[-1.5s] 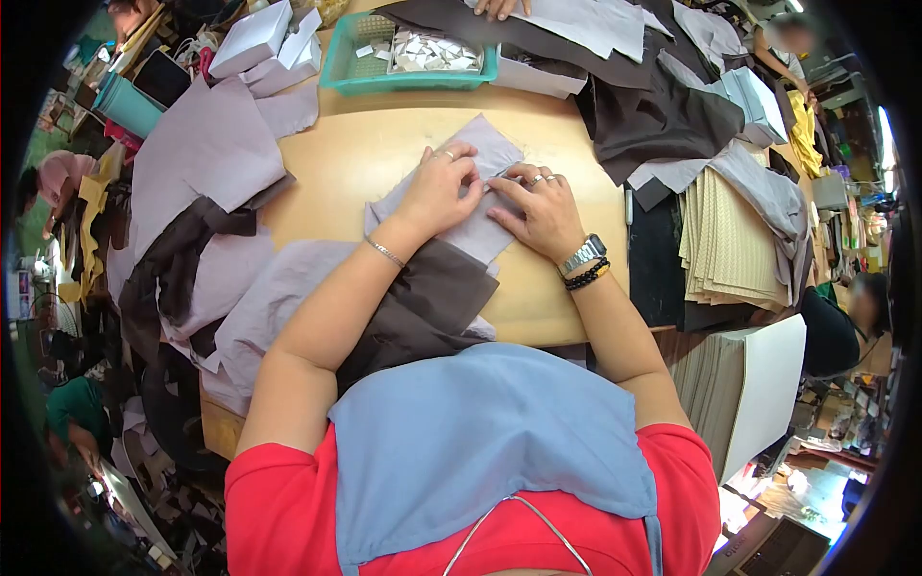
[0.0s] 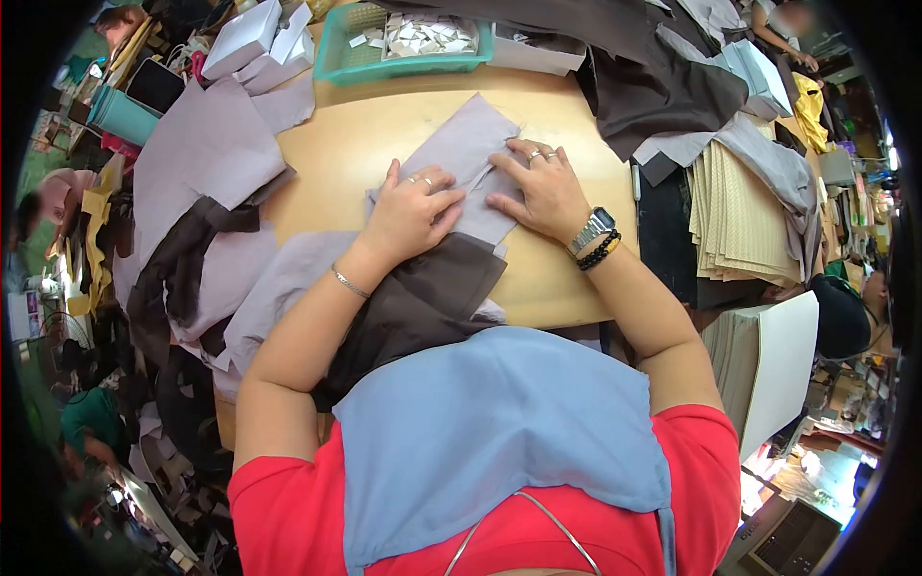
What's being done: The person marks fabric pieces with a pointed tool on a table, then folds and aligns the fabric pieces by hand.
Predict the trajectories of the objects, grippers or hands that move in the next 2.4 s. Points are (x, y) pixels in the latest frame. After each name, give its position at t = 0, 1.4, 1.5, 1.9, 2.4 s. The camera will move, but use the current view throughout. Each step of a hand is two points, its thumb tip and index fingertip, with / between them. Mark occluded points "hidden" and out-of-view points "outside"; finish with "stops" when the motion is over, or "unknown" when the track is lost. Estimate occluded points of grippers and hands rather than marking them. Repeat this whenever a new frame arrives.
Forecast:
light grey fabric piece: (458, 173) (449, 188) stops
left hand: (455, 211)/(458, 196) (423, 258)/(420, 239) (421, 259)/(419, 239) (415, 262)/(416, 241) (413, 262)/(415, 241)
right hand: (495, 197)/(500, 157) (475, 234)/(444, 215) (471, 239)/(440, 218) (480, 239)/(448, 210) (516, 188)/(492, 164)

